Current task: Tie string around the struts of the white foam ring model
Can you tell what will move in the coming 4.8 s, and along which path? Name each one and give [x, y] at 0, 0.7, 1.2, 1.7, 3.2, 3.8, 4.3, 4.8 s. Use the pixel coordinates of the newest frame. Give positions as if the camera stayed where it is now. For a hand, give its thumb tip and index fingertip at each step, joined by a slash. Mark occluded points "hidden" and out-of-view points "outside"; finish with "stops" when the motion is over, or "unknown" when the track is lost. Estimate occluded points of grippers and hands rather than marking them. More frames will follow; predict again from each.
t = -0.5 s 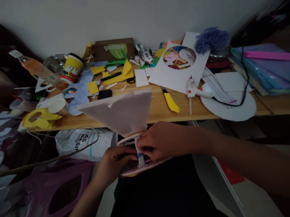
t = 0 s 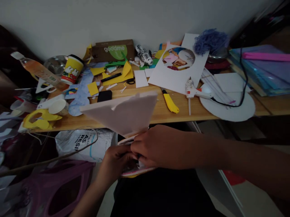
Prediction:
white foam ring model with triangular panel: [134, 137] [144, 133] [142, 133] [140, 138] [140, 128] [139, 130] [141, 129] [139, 131]
piece of blue string: [142, 153] [146, 150] [145, 151] [145, 158] [144, 146] [145, 147] [146, 148] [145, 150]
left hand: [136, 155]/[135, 162] [141, 152]/[145, 154] [128, 152]/[132, 161] [112, 160]/[113, 172] [140, 150]/[138, 147] [143, 148]/[143, 146] [141, 149]/[144, 148] [141, 150]/[139, 148]
right hand: [139, 159]/[139, 155] [150, 149]/[152, 150] [161, 162]/[164, 162] [163, 167]/[170, 170] [155, 144]/[152, 147] [152, 146]/[152, 147] [155, 146]/[153, 147] [154, 150]/[155, 149]

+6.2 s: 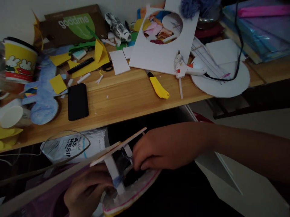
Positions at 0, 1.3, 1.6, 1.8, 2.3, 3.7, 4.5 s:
white foam ring model with triangular panel: [111, 166] [116, 165] [115, 162] [111, 161] [114, 165] [105, 167] [100, 169]
piece of blue string: [118, 180] [120, 184] [122, 181] [119, 177] [126, 178] hidden hidden
left hand: [112, 176]/[111, 181] [112, 179]/[109, 180] [122, 187]/[112, 179] [120, 184]/[109, 174] [123, 187]/[126, 181] [118, 193]/[123, 191] [123, 180]/[130, 175]
right hand: [146, 168]/[140, 181] [173, 156]/[172, 162] [134, 162]/[128, 160] [133, 163]/[134, 164] [146, 181]/[135, 178] outside/[112, 205] outside/[125, 207]

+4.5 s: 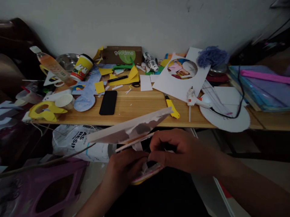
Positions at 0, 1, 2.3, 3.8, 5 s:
white foam ring model with triangular panel: [136, 142] [141, 138] [138, 132] [142, 129] [141, 129]
piece of blue string: hidden [145, 157] [142, 148] [146, 145] hidden
left hand: [143, 158]/[148, 157] [140, 158]/[144, 157] [139, 150]/[138, 149] [138, 146]/[142, 151] [140, 151]/[146, 148]
right hand: [149, 159]/[154, 159] [153, 157]/[150, 158] [145, 156]/[143, 155] [151, 139]/[147, 140] [153, 143]/[147, 149]

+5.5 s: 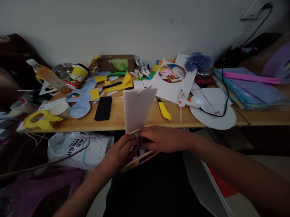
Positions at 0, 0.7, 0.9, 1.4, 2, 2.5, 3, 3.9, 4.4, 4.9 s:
left hand: [136, 147]/[140, 145] [133, 142]/[136, 144] [134, 142]/[136, 144] [136, 143]/[138, 144] [133, 143]/[135, 144] stops
right hand: [145, 146]/[145, 147] [139, 143]/[139, 145] [138, 141]/[138, 141] [142, 145]/[141, 143] [141, 146]/[137, 141] [145, 137]/[143, 139] [146, 129]/[145, 130] [143, 137]/[141, 134] [142, 135]/[139, 134] [138, 140]/[135, 141]

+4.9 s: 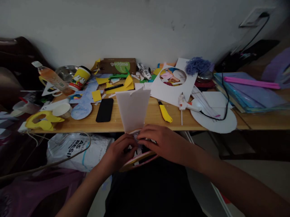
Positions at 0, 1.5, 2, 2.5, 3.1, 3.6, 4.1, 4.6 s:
white foam ring model with triangular panel: [134, 131] [133, 131] [133, 132] [132, 130] [126, 130] [130, 128] [132, 129] [133, 131]
left hand: [135, 146]/[137, 147] [134, 146]/[137, 147] [133, 145]/[136, 148] [132, 145]/[134, 146] [134, 148]/[128, 144] [135, 145]/[130, 144] [135, 145]/[130, 145] [134, 146]/[127, 143]
right hand: [140, 142]/[137, 143] [144, 140]/[138, 146] [143, 143]/[137, 145] [143, 145]/[138, 147] [141, 154]/[136, 157] [142, 154]/[136, 158] [143, 153]/[136, 158] [143, 151]/[139, 153]

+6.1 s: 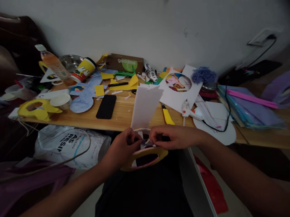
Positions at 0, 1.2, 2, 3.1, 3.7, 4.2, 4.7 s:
white foam ring model with triangular panel: [142, 130] [143, 128] [142, 134] [133, 146] [134, 144] [138, 144] [138, 142]
piece of blue string: [145, 144] [146, 152] [143, 155] [136, 163] [136, 161] [141, 162] [129, 158]
left hand: [142, 141]/[131, 142] [141, 146]/[135, 147] [138, 151]/[145, 152] [122, 157]/[127, 161] [120, 162]/[124, 168] [120, 160]/[125, 161] [114, 151]/[113, 148]
right hand: [159, 145]/[155, 145] [147, 146]/[145, 149] [161, 145]/[153, 145] [154, 160]/[150, 165] [150, 161]/[151, 165] [157, 147]/[150, 150] [141, 166]/[134, 161]

